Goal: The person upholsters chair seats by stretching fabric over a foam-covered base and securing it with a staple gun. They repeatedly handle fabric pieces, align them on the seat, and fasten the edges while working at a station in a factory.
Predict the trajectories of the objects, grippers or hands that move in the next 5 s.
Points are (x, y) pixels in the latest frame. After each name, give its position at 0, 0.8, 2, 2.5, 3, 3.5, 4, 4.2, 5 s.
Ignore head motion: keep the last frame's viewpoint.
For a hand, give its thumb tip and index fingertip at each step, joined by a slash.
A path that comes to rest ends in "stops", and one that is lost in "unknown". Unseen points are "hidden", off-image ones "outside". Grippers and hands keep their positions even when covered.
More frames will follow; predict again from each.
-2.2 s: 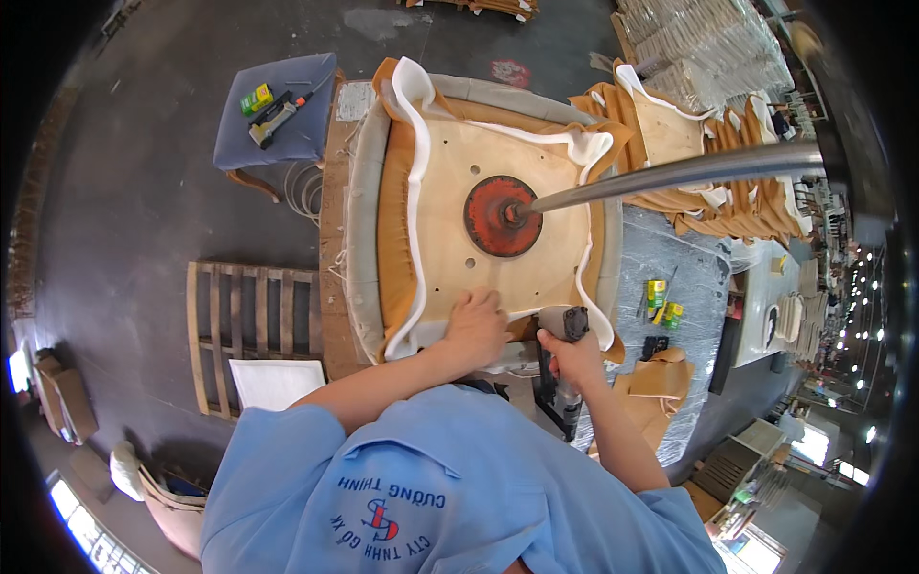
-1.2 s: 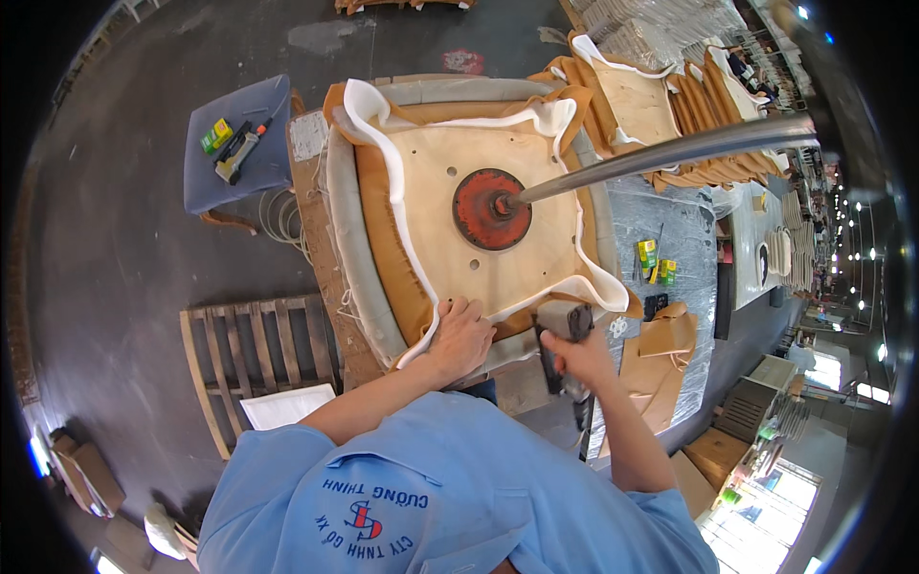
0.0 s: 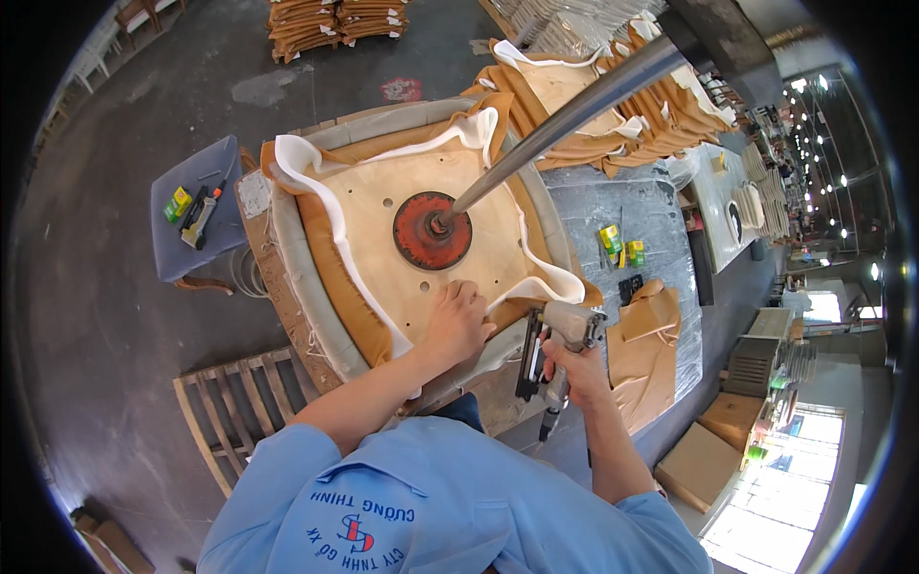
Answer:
grey pneumatic staple gun: (563, 342) (532, 327) (516, 335) (514, 337) (509, 337) (502, 341) (544, 355) (554, 349) (554, 380)
left hand: (492, 328)/(483, 312) (498, 325)/(492, 316) (477, 324)/(471, 318) (472, 328)/(471, 308) (473, 336)/(467, 287) (465, 336)/(460, 282) (455, 341)/(450, 295) (479, 357)/(464, 310) (462, 363)/(458, 321)
right hand: (540, 340)/(543, 333) (511, 331)/(518, 332) (496, 342)/(504, 338) (490, 344)/(501, 344) (488, 345)/(501, 347) (479, 346)/(494, 351) (519, 357)/(529, 337) (514, 347)/(524, 324) (508, 373)/(526, 341)

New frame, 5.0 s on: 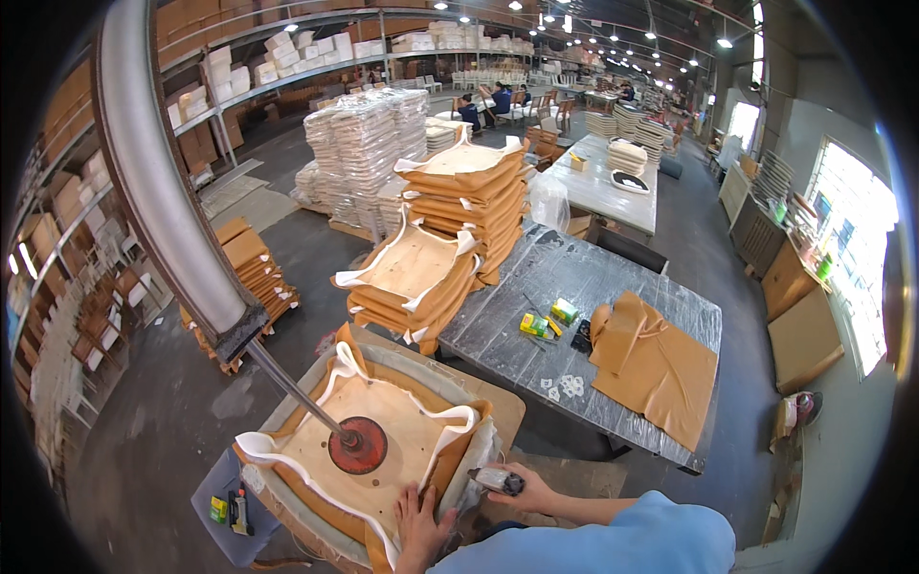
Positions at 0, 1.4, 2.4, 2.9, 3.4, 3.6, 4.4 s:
grey pneumatic staple gun: (497, 482) (569, 385) (571, 387) (576, 370) stops
grey padded rotating seat mould: (366, 459) (392, 436) (396, 422) (394, 450) (391, 438) (339, 447) (339, 447)
left hand: (456, 513)/(432, 488) (362, 525)/(323, 526) (477, 497)/(448, 482) (398, 544)/(373, 560) (336, 540)/(311, 537) (332, 536)/(310, 539) (356, 550)/(345, 543)
right hand: (487, 498)/(485, 467) (565, 377)/(564, 374) (565, 367)/(572, 364) (428, 370)/(430, 341) (446, 412)/(456, 386) (451, 419)/(457, 398) (456, 408)/(462, 405)

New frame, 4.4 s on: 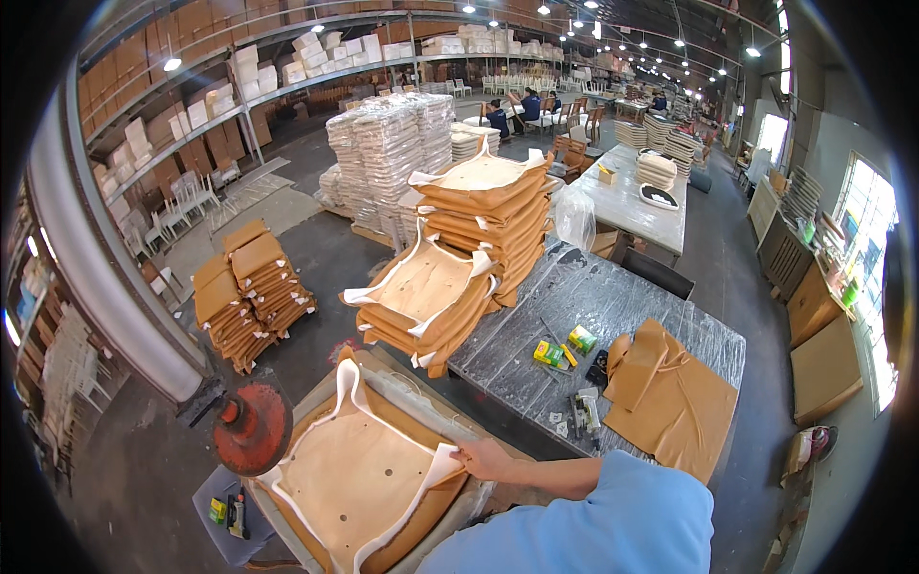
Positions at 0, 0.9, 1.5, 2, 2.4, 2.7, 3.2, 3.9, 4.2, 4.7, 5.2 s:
tan upholstered chair seat with plywood base: (356, 476) (399, 466) (453, 422) (491, 410) (435, 453) (431, 457) (426, 456) (431, 451) (439, 388) (520, 428) (430, 306)
left hand: outside/(329, 567) (306, 491)/(309, 487) (350, 413)/(348, 419) (367, 385)/(380, 359) (364, 470)/(338, 455) (343, 472)/(337, 481) (323, 469)/(335, 484) (372, 535)/(379, 543) (317, 425)/(314, 425) (461, 421)/(455, 409) (304, 295)/(299, 284)
right hand: (447, 452)/(455, 448) (455, 385)/(459, 397) (542, 372)/(538, 380) (610, 373)/(606, 356) (512, 409)/(520, 388) (513, 396)/(509, 391) (509, 390)/(505, 392) (422, 374)/(435, 361) (506, 315)/(511, 322) (613, 439)/(597, 444) (499, 330)/(486, 334)

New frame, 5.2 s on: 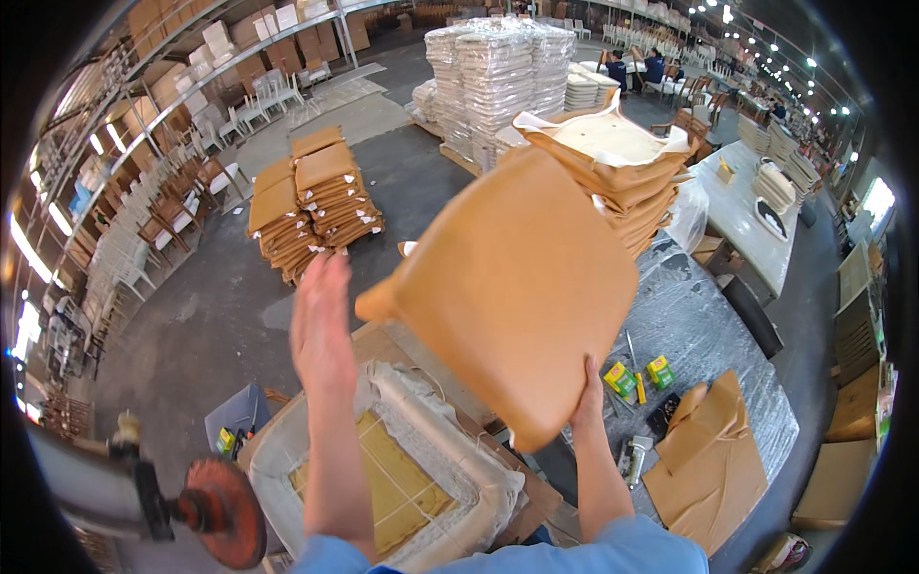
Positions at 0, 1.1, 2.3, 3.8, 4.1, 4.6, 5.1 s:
tan upholstered chair seat with plywood base: (517, 294) (507, 254) stops
grey padded rotating seat mould: (381, 481) (367, 491) (400, 500) (383, 488) (378, 496) (365, 507) (365, 507)
tan leather sheet: (699, 420) (699, 420) (699, 420) (767, 408) (740, 455) outside outside
left hand: (329, 291)/(331, 260) (452, 533)/(452, 516) (454, 555)/(429, 534) (450, 559)/(431, 540) (433, 554)/(422, 539) (389, 561)/(397, 543) outside
right hand: (591, 357)/(574, 349) (588, 371)/(603, 374) (619, 520)/(621, 519) (835, 379)/(833, 372) (833, 393)/(835, 394) outside (468, 569)/(451, 564)

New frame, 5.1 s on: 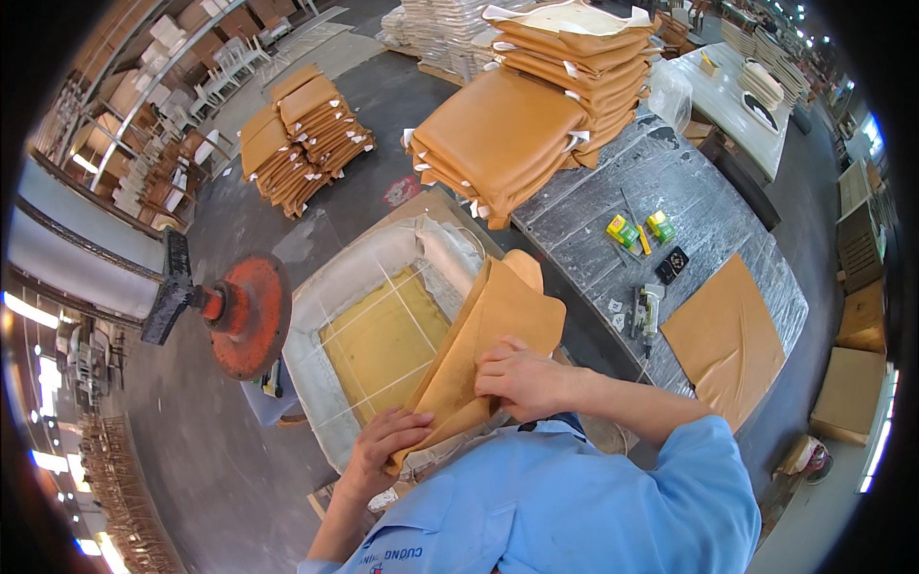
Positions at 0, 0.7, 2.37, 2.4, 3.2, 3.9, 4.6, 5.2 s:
tan leather sheet: (481, 344) (518, 254) (329, 268) (339, 292) (381, 369) (402, 354) (413, 338) (412, 340)
left hand: (414, 446)/(425, 429) (392, 256)/(392, 246) (231, 392)/(233, 372) (254, 424)/(254, 405) (382, 508)/(381, 483) (318, 443)/(307, 439) (292, 411)/(298, 412) (290, 401)/(288, 403)
right hand: (502, 399)/(483, 394) (650, 194)/(648, 179) (451, 195)/(441, 194) (464, 234)/(455, 233) (558, 365)/(554, 364) (536, 332)/(536, 324) (485, 265)/(484, 267) (473, 257)/(473, 260)

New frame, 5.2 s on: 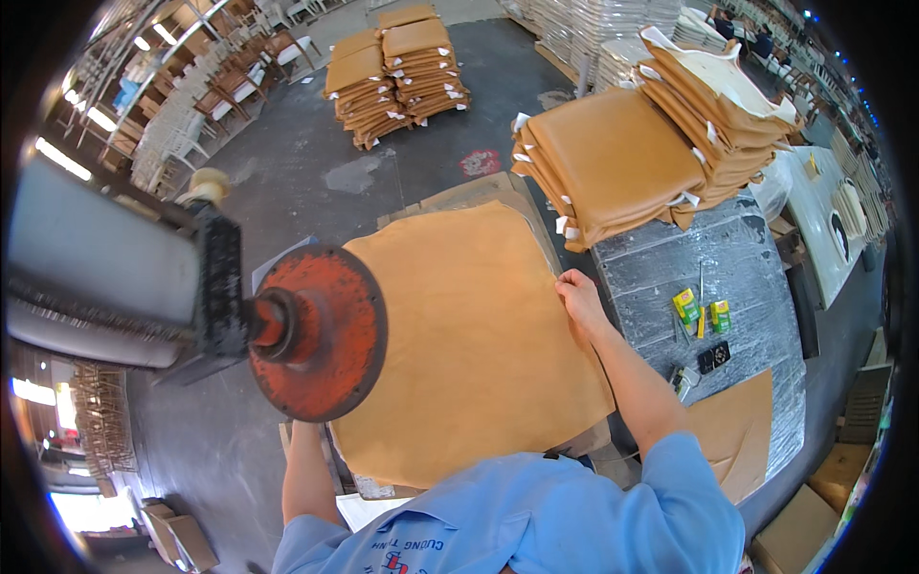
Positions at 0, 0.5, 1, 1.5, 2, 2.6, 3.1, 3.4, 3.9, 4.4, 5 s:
tan leather sheet: (462, 344) (436, 329) (428, 344) (430, 328) (417, 324) (434, 320) (457, 334) (471, 343) (462, 339) stops
left hand: (308, 354)/(305, 352) (320, 389)/(328, 382) (333, 406)/(345, 392) (339, 390)/(349, 374) (324, 387)/(336, 379) (335, 386)/(346, 374) (350, 408)/(360, 392) (340, 414)/(349, 400) (351, 430)/(365, 417) (353, 437)/(369, 425) (356, 430)/(368, 421)
right hand: (554, 282)/(553, 285) (443, 139)/(450, 136) (492, 397)/(499, 404) (471, 407)/(478, 414) (448, 408)/(459, 416) (474, 364)/(475, 359) (552, 358)/(544, 351) (576, 384)/(577, 378) unknown

